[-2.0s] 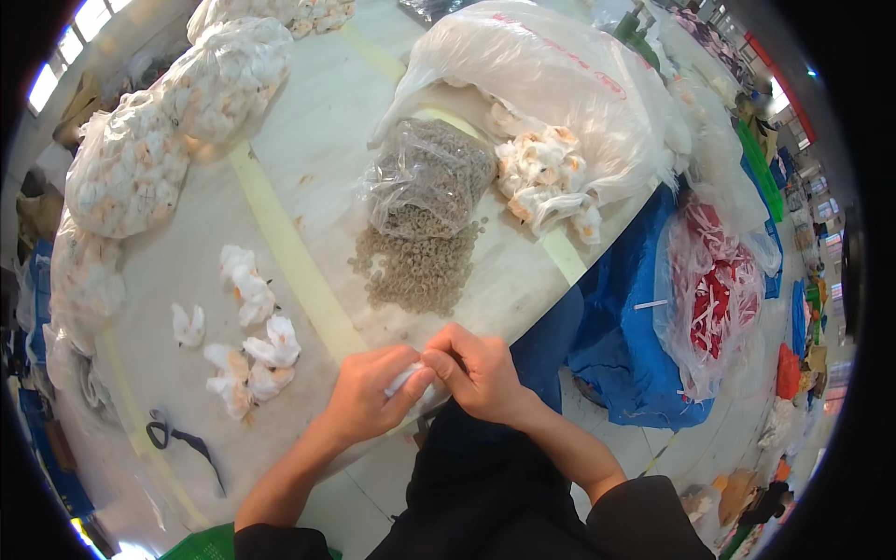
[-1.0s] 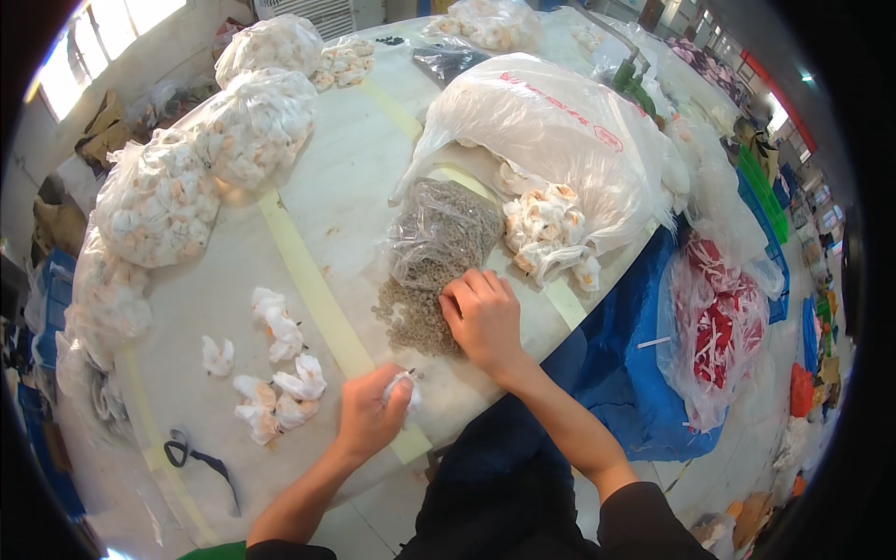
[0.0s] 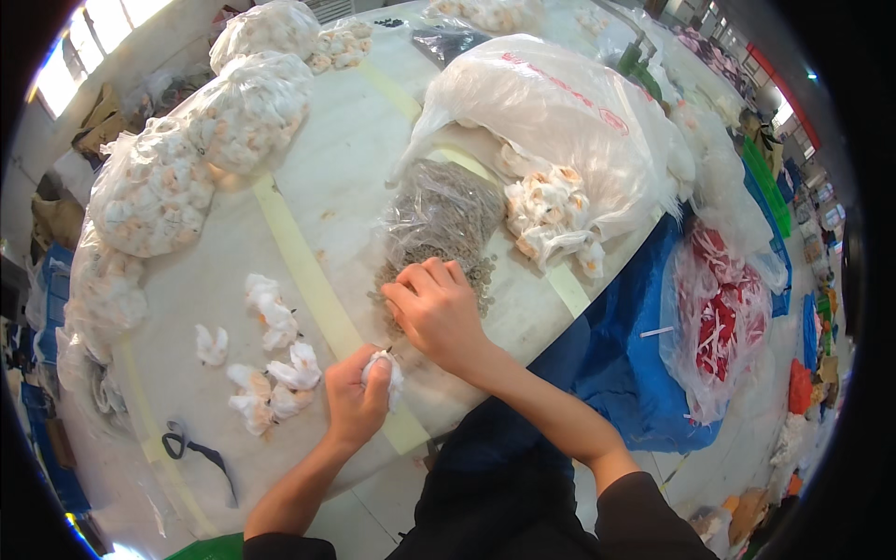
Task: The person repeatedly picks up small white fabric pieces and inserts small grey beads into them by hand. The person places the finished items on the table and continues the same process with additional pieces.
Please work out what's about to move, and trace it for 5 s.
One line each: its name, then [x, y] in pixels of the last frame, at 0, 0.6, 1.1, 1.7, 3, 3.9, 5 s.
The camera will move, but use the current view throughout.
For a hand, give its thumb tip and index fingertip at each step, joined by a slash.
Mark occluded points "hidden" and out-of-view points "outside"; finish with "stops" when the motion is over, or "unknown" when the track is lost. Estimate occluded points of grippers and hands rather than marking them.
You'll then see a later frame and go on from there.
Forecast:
small white fabric piece: [382, 371] [381, 370] [396, 379] [408, 388] [420, 390] [248, 362] hidden
left hand: [383, 360]/[388, 375] [382, 355]/[390, 367] [404, 371]/[408, 377] [413, 383]/[414, 383] [430, 389]/[428, 382] [289, 371]/[268, 338] [433, 375]/[401, 313]
right hand: [402, 306]/[398, 301] [393, 300]/[396, 294] [414, 354]/[410, 355] [422, 366]/[418, 364] [437, 383]/[441, 376] [438, 363]/[433, 351] [500, 244]/[507, 234]

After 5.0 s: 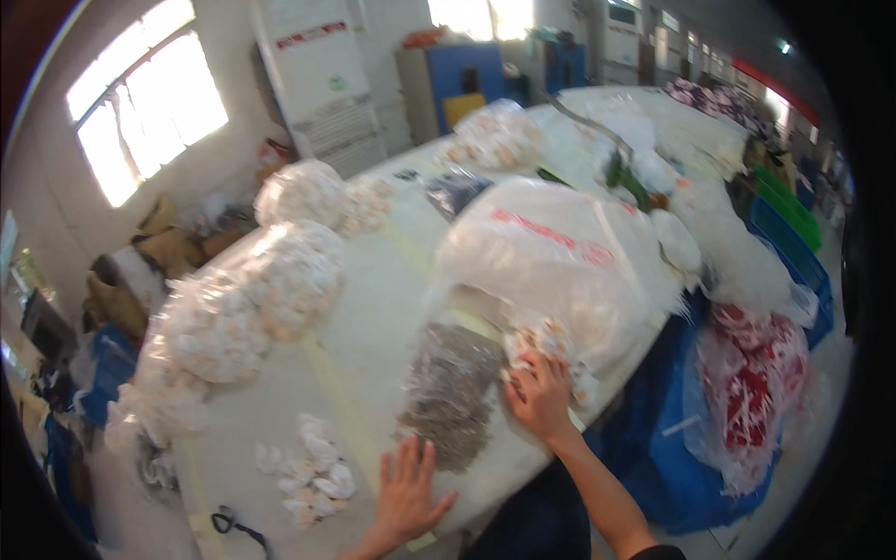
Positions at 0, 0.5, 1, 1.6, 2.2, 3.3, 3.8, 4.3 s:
small white fabric piece: [526, 364] [496, 436] [448, 482] [446, 489] [456, 491] [448, 488] [452, 478] [439, 494]
left hand: [454, 492]/[427, 444] [437, 496]/[430, 462] [438, 493]/[430, 454] [436, 496]/[434, 473] [441, 502]/[443, 485] [444, 498]/[443, 476] [440, 501]/[445, 483] [448, 498]/[449, 477]
right hand: [510, 385]/[515, 376] [503, 445]/[508, 430] [461, 478]/[464, 468] [457, 501]/[456, 479] [457, 492]/[458, 476] [456, 485]/[457, 475] [460, 490]/[471, 478] [452, 497]/[461, 495]

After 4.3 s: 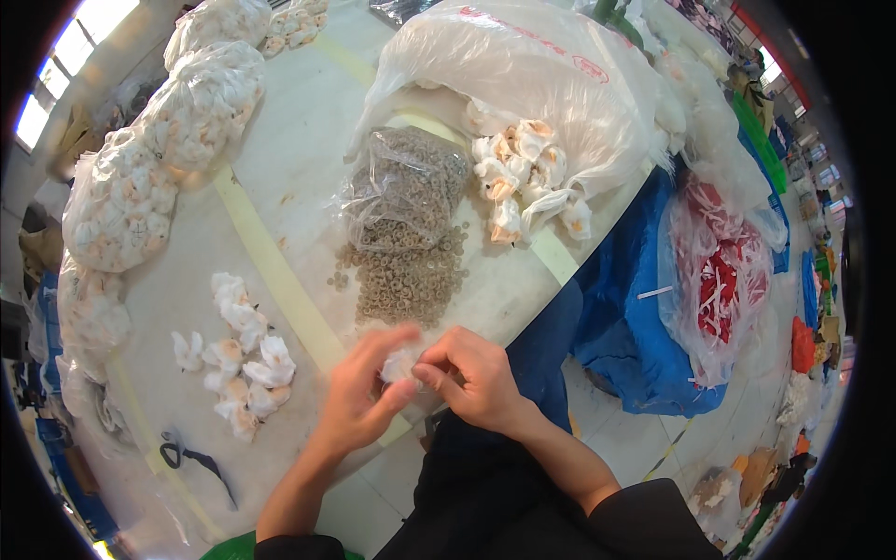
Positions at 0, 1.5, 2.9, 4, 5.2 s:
small white fabric piece: [400, 365] [374, 364] [380, 356] [388, 362] [380, 341]
left hand: [414, 371]/[411, 338] [376, 355]/[381, 354] [391, 352]/[396, 341] [399, 356]/[402, 347] [376, 335]/[376, 315]
right hand: [418, 367]/[429, 363] [423, 265]/[429, 262] [400, 340]/[394, 334] [405, 354]/[411, 344] [421, 362]/[421, 344]

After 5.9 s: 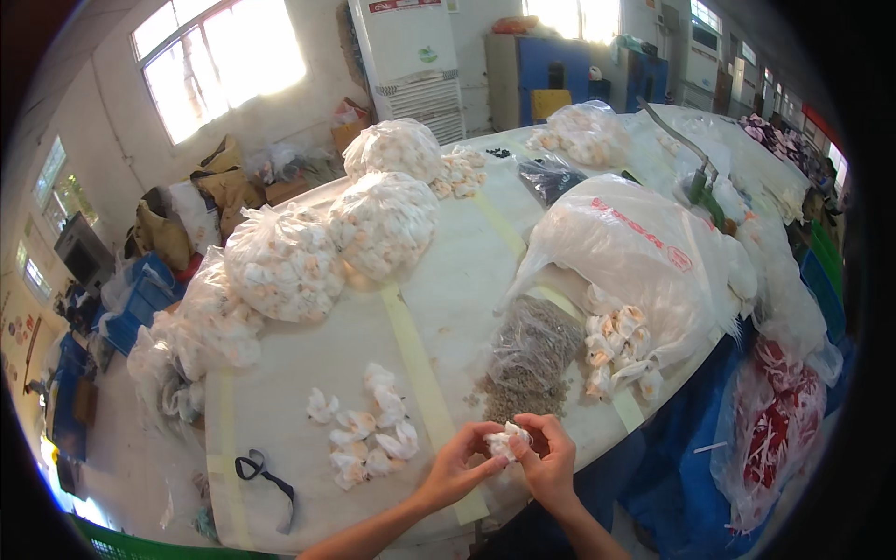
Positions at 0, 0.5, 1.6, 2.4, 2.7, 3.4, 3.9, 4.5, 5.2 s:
small white fabric piece: [507, 442] [493, 452] [489, 447] [488, 447] [497, 465] [478, 446] [474, 449] [479, 449] [490, 450]
left hand: [500, 457]/[498, 430] [483, 450]/[493, 432] [491, 454]/[494, 431] [506, 451]/[499, 422] [510, 467]/[507, 461] [486, 445]/[485, 450] [480, 447]/[481, 454] [488, 446]/[486, 454] [497, 449]/[496, 451]
right hand: [512, 438]/[516, 422] [507, 440]/[509, 444] [506, 430]/[510, 428] [501, 451]/[511, 457] [511, 453]/[513, 461] [524, 416]/[536, 407] [535, 408]/[541, 406] [540, 414]/[544, 406] [511, 435]/[509, 427]

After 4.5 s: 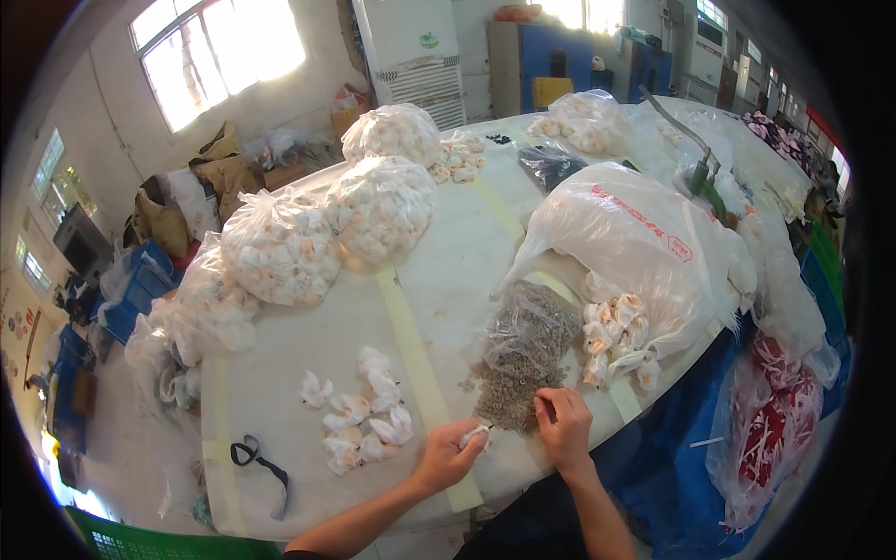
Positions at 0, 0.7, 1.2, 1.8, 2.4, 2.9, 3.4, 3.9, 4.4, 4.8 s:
small white fabric piece: [475, 437] [485, 438] [479, 442] [480, 442] [480, 446] [479, 451] [480, 452] [461, 431] [396, 415] [338, 414]
left hand: [483, 434]/[481, 442] [493, 437]/[491, 439] [485, 440]/[485, 440] [484, 442]/[484, 443] [484, 447]/[488, 447] [483, 453]/[489, 447] [484, 459]/[491, 451] [468, 433]/[475, 427] [404, 403]/[413, 397] [350, 402]/[355, 403]
right hand: [536, 402]/[540, 394] [506, 423]/[504, 415] [503, 434]/[503, 423] [501, 436]/[500, 425] [502, 443]/[500, 436] [500, 448]/[500, 443] [502, 455]/[499, 444] [509, 477]/[513, 469] [528, 440]/[527, 438] [532, 430]/[527, 428]

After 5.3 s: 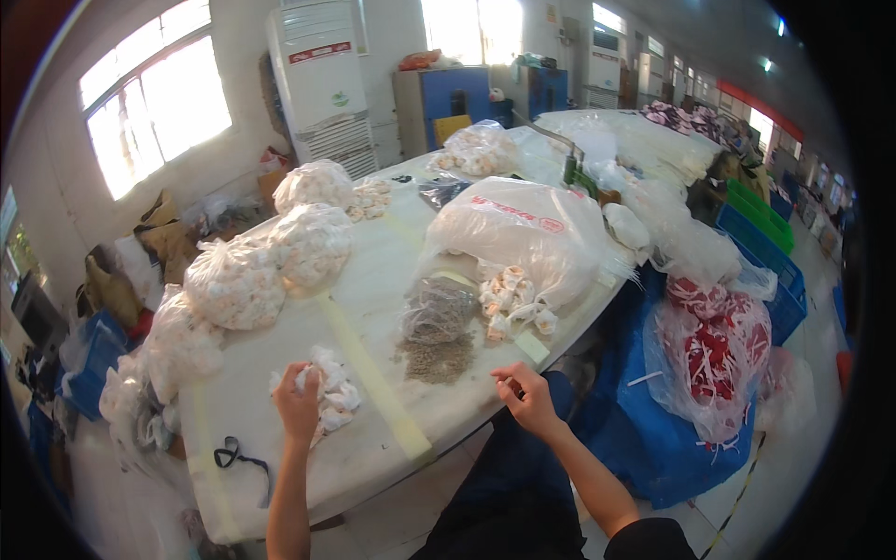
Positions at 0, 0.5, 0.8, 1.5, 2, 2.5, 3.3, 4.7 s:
small white fabric piece: hidden hidden hidden [500, 325] [455, 379] [440, 385] [419, 390] [427, 420]
small white fabric piece: hidden hidden hidden [502, 310] [485, 353] [479, 348] [483, 340] [483, 340]
left hand: [313, 371]/[310, 371] [313, 377]/[313, 374] [309, 383]/[311, 381] [317, 389]/[310, 385] [451, 391]/[450, 364] [425, 398]/[431, 390] [416, 400]/[420, 386] [437, 422]/[433, 416]
right hand: [500, 385]/[495, 375] [517, 358]/[514, 350] [503, 314]/[506, 302] [505, 326]/[510, 324] [461, 374]/[462, 368] [463, 380]/[462, 363] [435, 402]/[436, 391] [442, 408]/[444, 403]

